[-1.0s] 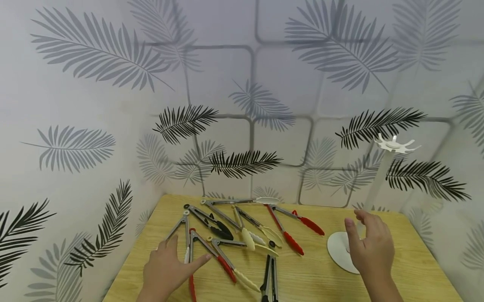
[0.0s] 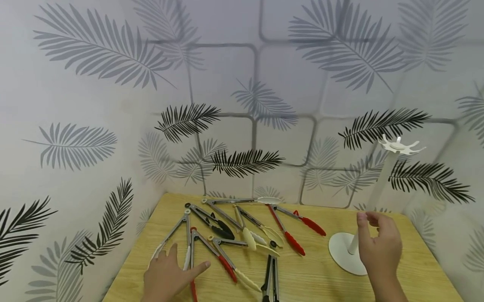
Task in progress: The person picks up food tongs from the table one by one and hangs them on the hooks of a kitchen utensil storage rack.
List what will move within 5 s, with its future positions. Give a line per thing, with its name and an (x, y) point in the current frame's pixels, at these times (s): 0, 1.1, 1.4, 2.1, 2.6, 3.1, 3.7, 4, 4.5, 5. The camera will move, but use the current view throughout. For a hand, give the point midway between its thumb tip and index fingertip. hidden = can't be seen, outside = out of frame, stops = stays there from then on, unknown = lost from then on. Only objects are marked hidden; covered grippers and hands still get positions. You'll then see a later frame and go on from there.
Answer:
right hand: (355, 209) (367, 199) (366, 198) (362, 198) (358, 196) (358, 196) (359, 197) (359, 197) (360, 199) (361, 202)

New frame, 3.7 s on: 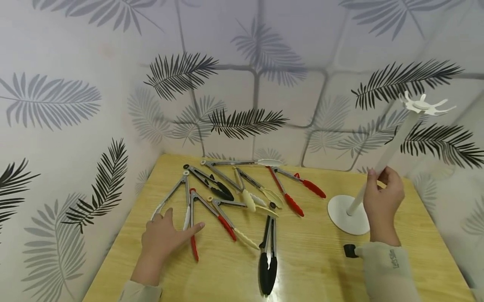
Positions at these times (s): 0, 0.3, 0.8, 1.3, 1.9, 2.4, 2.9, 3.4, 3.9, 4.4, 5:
white utensil rack with hooks: (381, 164) (381, 165) (383, 166) (386, 168) (388, 171) (386, 175) (380, 181) (373, 185) (368, 187) (361, 190) (357, 191)
left hand: (192, 211) (190, 210) (190, 209) (190, 209) (188, 210) (187, 211) (187, 210) (185, 209) stops
right hand: (365, 166) (365, 166) (366, 168) (366, 170) (367, 174) (366, 178) (361, 182) (353, 186) (349, 188) (344, 191) (339, 193)

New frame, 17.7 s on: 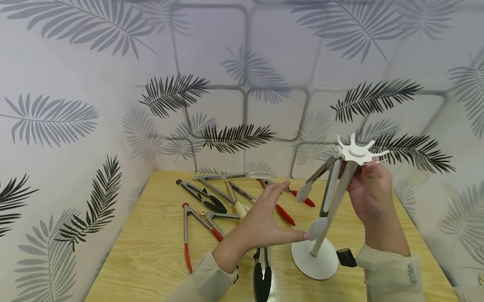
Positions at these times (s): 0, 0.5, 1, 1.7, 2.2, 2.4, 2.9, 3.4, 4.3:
left hand: (296, 201) (276, 206) (264, 214) (238, 214) (226, 216) (215, 215) (204, 211) (207, 211) (203, 224)

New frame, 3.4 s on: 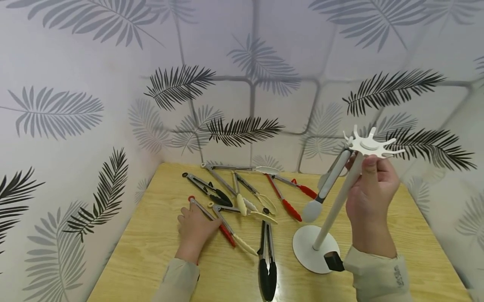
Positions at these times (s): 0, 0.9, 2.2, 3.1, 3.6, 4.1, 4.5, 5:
red-tipped steel tongs: (206, 221) (201, 223) (204, 216) (223, 205) (236, 206) (246, 204) (256, 204) (268, 198)
left hand: (212, 205) (209, 218) (211, 205) (231, 198) (244, 199) (256, 200) (265, 202) (277, 199)
right hand: (356, 156) (353, 149) (351, 151) (350, 146) (349, 146) (347, 147) stops

